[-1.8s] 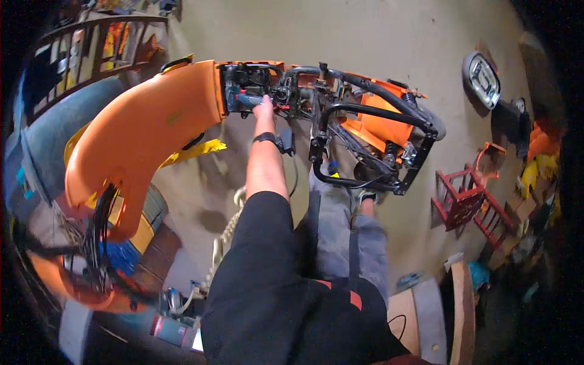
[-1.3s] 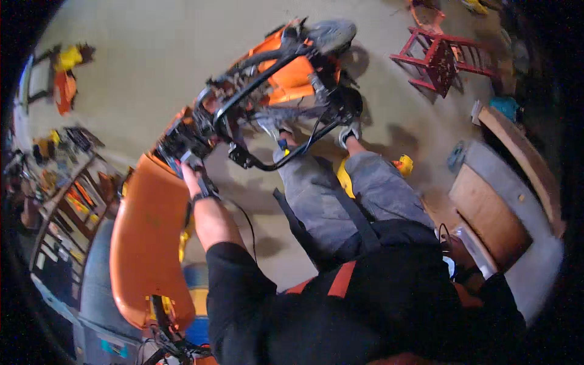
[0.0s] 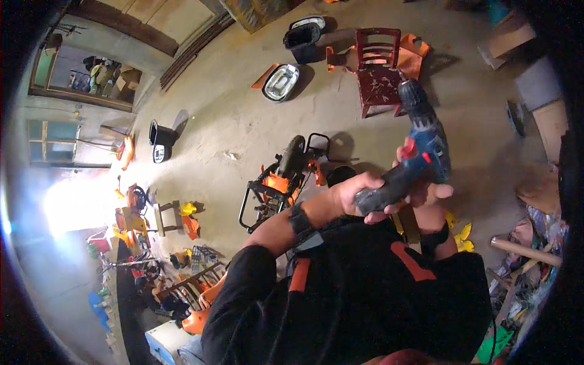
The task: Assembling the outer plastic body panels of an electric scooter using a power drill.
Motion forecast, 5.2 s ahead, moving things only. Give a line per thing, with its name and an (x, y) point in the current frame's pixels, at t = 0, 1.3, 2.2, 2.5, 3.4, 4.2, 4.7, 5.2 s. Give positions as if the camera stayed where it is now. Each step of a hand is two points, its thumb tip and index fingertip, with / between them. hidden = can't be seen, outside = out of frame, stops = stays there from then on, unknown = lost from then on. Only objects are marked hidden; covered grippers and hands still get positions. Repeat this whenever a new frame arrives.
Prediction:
blue and black cordless drill: (422, 151) (502, 97) (517, 64) (504, 31) outside outside (428, 0) (428, 24)
left hand: (379, 181)/(406, 196) (290, 190)/(295, 193) (312, 170)/(310, 168) (359, 92)/(360, 92) outside outside outside (360, 43)/(371, 42)
right hand: (449, 194)/(407, 142) (509, 129)/(502, 111) (524, 127)/(519, 108) (517, 84)/(511, 74) (420, 19)/(412, 17) (429, 34)/(418, 26) (425, 29)/(410, 22) (425, 40)/(409, 29)

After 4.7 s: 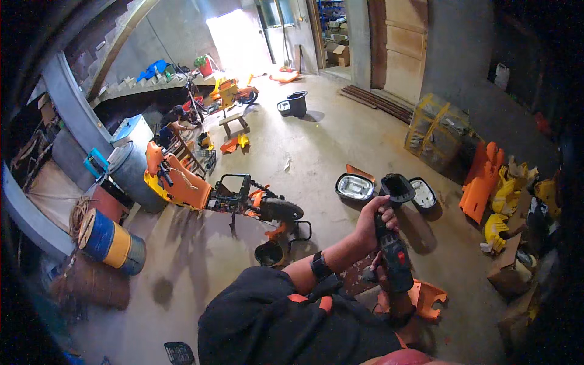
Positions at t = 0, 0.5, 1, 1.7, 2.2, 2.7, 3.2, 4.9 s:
blue and black cordless drill: (393, 255) (373, 271) (377, 305) hidden hidden outside (371, 298) hidden
left hand: (385, 197)/(379, 210) (350, 217)/(352, 225) (325, 251)/(322, 253) (344, 272)/(346, 270) (348, 272)/(351, 268) (276, 266)/(275, 269) (239, 344)/(238, 346) (185, 291)/(187, 292)
right hand: (377, 271)/(380, 253) (371, 277)/(377, 257) (374, 315)/(384, 297) outside outside (356, 364)/outside (373, 303)/(373, 304) (247, 187)/(249, 188)

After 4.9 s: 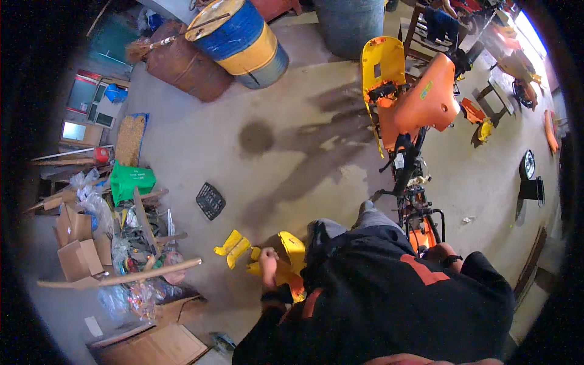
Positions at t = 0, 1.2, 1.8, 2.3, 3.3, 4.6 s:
blue and black cordless drill: hidden hidden (332, 174) (354, 90) (389, 25) (369, 9)
left hand: (272, 243)/(274, 244) (320, 67)/(322, 67) (380, 50)/(381, 53) (399, 30)/(397, 35) outside outside
right hand: (429, 256)/(428, 255) (357, 210)/(355, 211) (322, 172)/(323, 180) (339, 84)/(350, 90) (370, 21)/(387, 25) (357, 16)/(374, 13)

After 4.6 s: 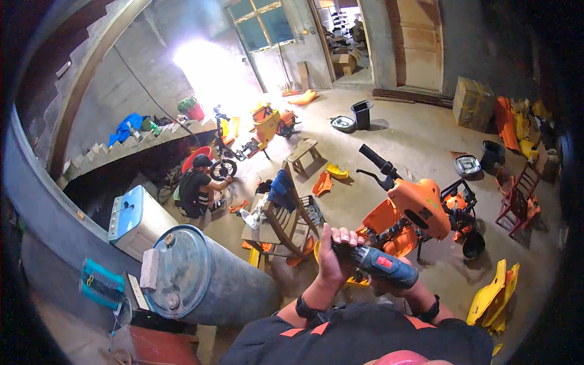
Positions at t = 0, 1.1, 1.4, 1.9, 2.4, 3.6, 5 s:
blue and black cordless drill: (381, 266) (386, 279) (388, 274) (384, 275) (424, 267) (427, 340) (425, 287)
yellow scooter front panel: (321, 255) (321, 255) (321, 255) (321, 255) (340, 262) (343, 265) (304, 267)
left hand: (325, 224)/(336, 243) (333, 221)/(345, 249) (335, 216)/(346, 241) (344, 215)/(354, 235) (327, 259)/(312, 257) (337, 271)/(336, 271) (290, 283)/(287, 275)
right hand: (370, 286)/(370, 263) (371, 290)/(373, 274) (371, 289)/(373, 270) (374, 283)/(375, 268) (421, 279)/(423, 269) (420, 344)/(422, 344) (424, 295)/(425, 293)

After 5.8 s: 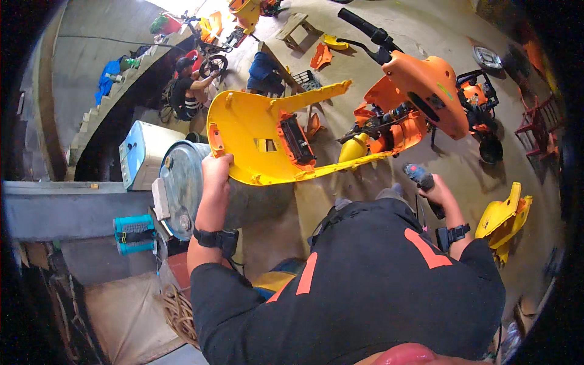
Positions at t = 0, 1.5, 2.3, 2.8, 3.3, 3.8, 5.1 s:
blue and black cordless drill: (421, 179) (350, 143) stops
yellow scooter front panel: (263, 141) (279, 151) (279, 152) (281, 151) (281, 151) (281, 151) hidden
left hand: (232, 158)/(231, 149) (264, 168)/(261, 163) (265, 163)/(262, 157) stops
right hand: (422, 191)/(423, 183) (353, 155)/(348, 148) (354, 153)/(351, 153) stops

